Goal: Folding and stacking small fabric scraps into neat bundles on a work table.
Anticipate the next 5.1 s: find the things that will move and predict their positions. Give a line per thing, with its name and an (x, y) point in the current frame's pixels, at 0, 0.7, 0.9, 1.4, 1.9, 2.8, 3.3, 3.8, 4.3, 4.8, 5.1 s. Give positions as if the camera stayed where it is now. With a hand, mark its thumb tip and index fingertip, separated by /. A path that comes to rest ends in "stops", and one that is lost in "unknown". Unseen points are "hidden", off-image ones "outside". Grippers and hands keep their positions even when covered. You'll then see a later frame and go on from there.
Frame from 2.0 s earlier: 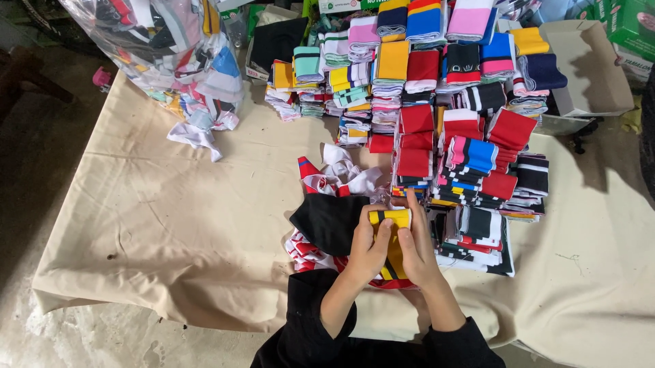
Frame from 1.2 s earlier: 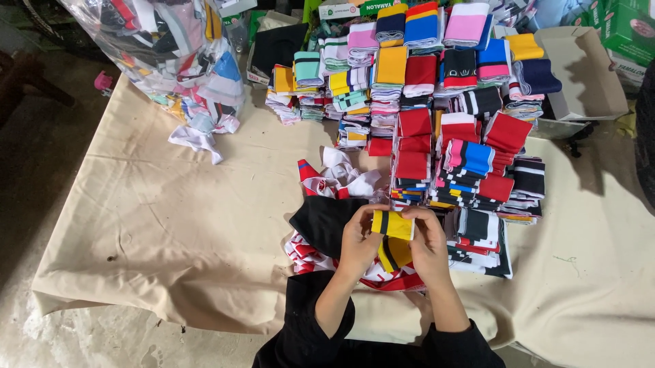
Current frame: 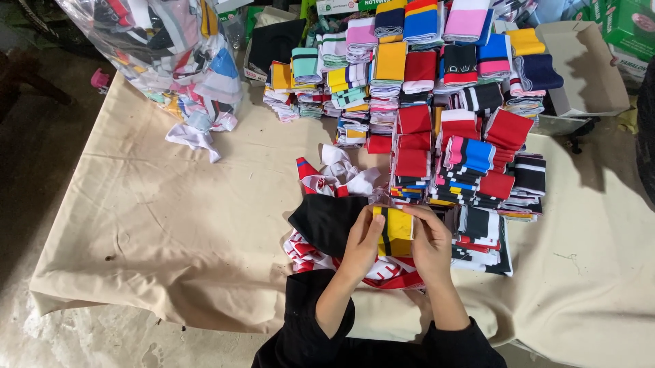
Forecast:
yellow fabric strip with black stripe: (395, 232) (389, 226) (387, 223) (395, 224) (399, 227) (384, 216) (385, 217) (390, 226) (388, 220) (394, 230) (388, 223)
left hand: (384, 211)/(382, 200) (379, 217)/(383, 210) (378, 217)/(381, 207) (384, 221)/(378, 200) (390, 219)/(391, 207) (385, 220)/(382, 207) (382, 220)/(373, 201) (383, 227)/(390, 206) (385, 219)/(380, 204) (386, 221)/(385, 209) (379, 214)/(379, 210)
right hand: (412, 219)/(403, 208) (408, 220)/(401, 205) (389, 232)/(390, 213) (404, 221)/(403, 212) (406, 221)/(406, 218) (400, 226)/(399, 193) (400, 224)/(403, 198) (402, 226)/(406, 198) (397, 228)/(406, 201) (407, 237)/(407, 221) (452, 249)/(468, 226)

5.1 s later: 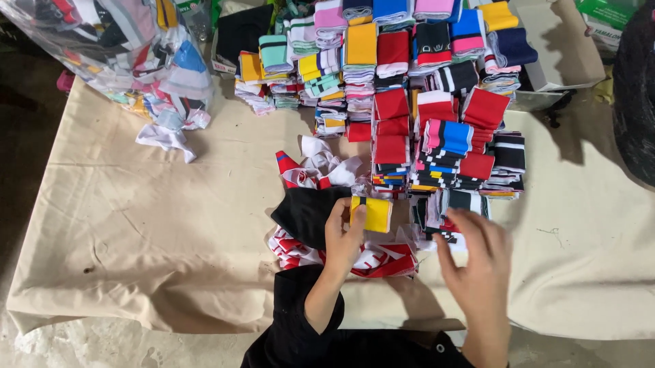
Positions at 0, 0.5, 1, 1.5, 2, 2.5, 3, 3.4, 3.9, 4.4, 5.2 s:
yellow fabric strip with black stripe: (372, 214) (375, 219) (371, 221) (370, 224) (396, 228) (429, 221) (453, 224) (444, 220) (426, 219) stops
bunch of folded scraps with black-and-white top: (463, 203) (451, 210) (455, 209) (452, 206) (461, 204) (492, 203) (520, 207) (502, 203) (490, 205) (456, 206) (451, 207)
left hand: (361, 205)/(361, 201) (374, 212)/(371, 209) (374, 212)/(371, 210) (382, 213)/(376, 209) (405, 214)/(398, 212) (430, 202)/(424, 202) (457, 206)/(443, 202) (450, 213)/(425, 194) (446, 241)/(427, 206) (433, 233)/(425, 207) (439, 226)/(429, 211)
right hand: (435, 236)/(449, 212) (451, 229)/(457, 205) (454, 228)/(457, 207) (456, 219)/(453, 202) (460, 215)/(466, 204) (493, 217)/(508, 205) (518, 220)/(538, 217) (502, 217)/(523, 211) (489, 220)/(504, 214) (465, 214)/(457, 202) (461, 216)/(453, 205)

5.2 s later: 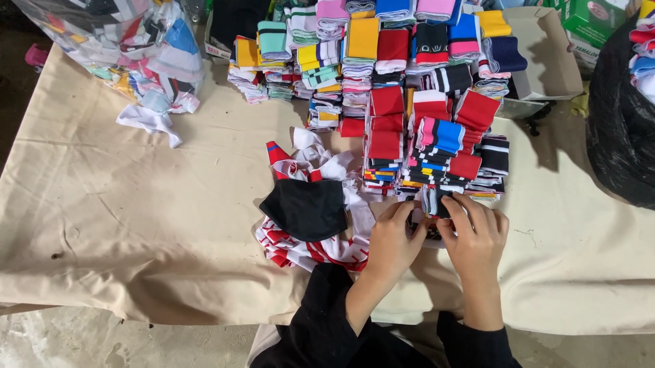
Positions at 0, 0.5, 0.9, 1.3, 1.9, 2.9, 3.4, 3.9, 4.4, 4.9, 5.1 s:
black fabric piece: (305, 209) (305, 209) (305, 209) (305, 209) (305, 209) (305, 209) (289, 200) (272, 202) (233, 209) (226, 216) (223, 219)
red fabric strip with blue stripe and pale back: (285, 164) (285, 164) (285, 164) (285, 164) (285, 164) (285, 164) (285, 164) (285, 164) (271, 186) stops
left hand: (429, 220)/(420, 205) (428, 219)/(419, 207) (427, 220)/(420, 216) (422, 221)/(419, 215) (422, 221)/(416, 213) (396, 225)/(392, 217) (326, 205)/(323, 198) (253, 199)/(244, 194) (240, 221)/(231, 216) (239, 221)/(220, 217) (236, 225)/(215, 220)
right hand: (451, 210)/(445, 199) (454, 210)/(452, 196) (464, 204)/(464, 194) (449, 212)/(445, 199) (443, 217)/(446, 196) (462, 210)/(462, 195) (354, 210)/(349, 201) (327, 215)/(332, 196) (317, 198)/(328, 200) (361, 157)/(348, 161) (309, 178)/(301, 168)

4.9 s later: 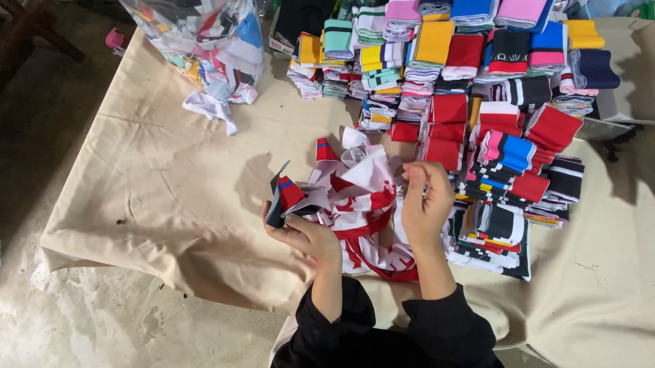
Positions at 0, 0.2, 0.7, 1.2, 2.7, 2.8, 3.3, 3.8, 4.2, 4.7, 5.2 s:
black fabric piece: (276, 208) (274, 210) (279, 208) (305, 198) stops
red fabric strip with blue stripe and pale back: (317, 186) (319, 188) (347, 182) (382, 184) (407, 215) (400, 216) (387, 194) (383, 204) (382, 205) (390, 210) (401, 218)
left hand: (286, 214)/(268, 208) (283, 217)/(264, 210) (285, 217)/(267, 208) (400, 224)/(379, 199) (350, 159)/(331, 136) (369, 173)/(341, 137) (381, 183)/(378, 160) (378, 193)/(359, 188) (388, 182)/(372, 172) (380, 213)/(393, 191) (403, 209)/(402, 190)
right hand: (417, 166)/(402, 168) (359, 180)/(352, 170) (377, 180)/(364, 167) (401, 199)/(392, 175) (444, 229)/(486, 218) (432, 218)/(464, 202) (397, 212)/(397, 186) (406, 212)/(400, 205) (401, 214)/(388, 210) (402, 212)/(397, 207) (416, 207)/(417, 206)

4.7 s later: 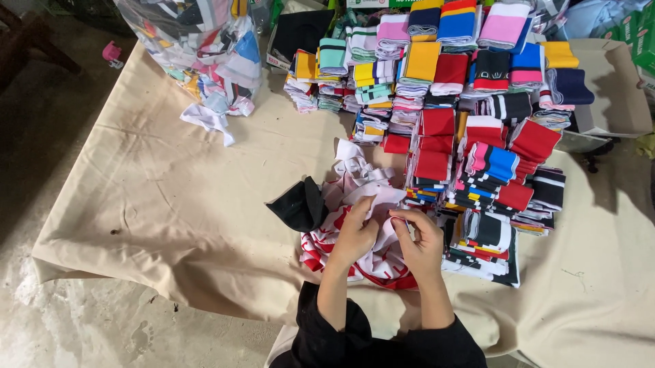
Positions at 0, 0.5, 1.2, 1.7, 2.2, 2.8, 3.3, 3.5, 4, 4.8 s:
red fabric strip with blue stripe and pale back: (383, 217) (394, 225) (393, 219) (394, 219) (403, 214) (411, 209) (416, 214) (416, 218) (420, 218) (409, 211)
left hand: (373, 220)/(385, 199) (395, 216)/(394, 198) (397, 216)/(392, 203) (381, 209)/(385, 210) (388, 202)/(389, 201) (409, 195)/(400, 201) (419, 202)/(415, 205) (426, 212)/(421, 205) (425, 215)/(417, 206) (413, 196)/(406, 189)
right hand: (394, 218)/(390, 214) (408, 214)/(409, 213) (391, 213)/(394, 209) (386, 217)/(396, 195) (410, 214)/(412, 215) (414, 215)/(421, 208) (433, 213)/(428, 211) (437, 213)/(432, 213) (442, 214)/(432, 209) (413, 216)/(409, 210)

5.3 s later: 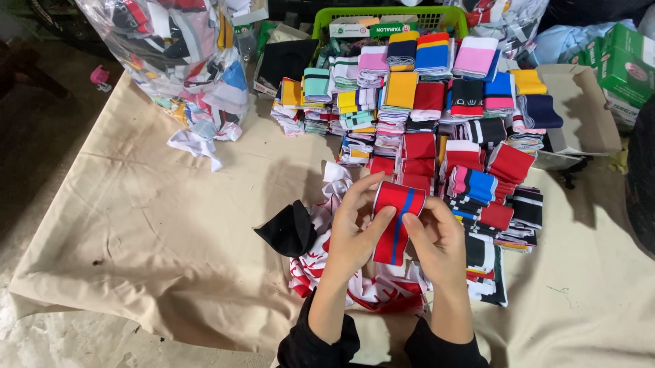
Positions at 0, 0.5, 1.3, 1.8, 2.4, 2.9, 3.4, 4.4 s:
left hand: (394, 209)/(383, 174) (379, 209)/(382, 202) (375, 207)/(381, 205) (377, 211)/(390, 212) (391, 216)/(392, 204) (383, 209)/(388, 211) (387, 216)/(390, 208) (393, 227)/(390, 205)
right hand: (404, 213)/(400, 205) (414, 212)/(397, 225) (400, 226)/(399, 195) (394, 223)/(387, 201) (411, 222)/(399, 220) (412, 222)/(400, 216) (418, 219)/(396, 220) (400, 225)/(397, 221)

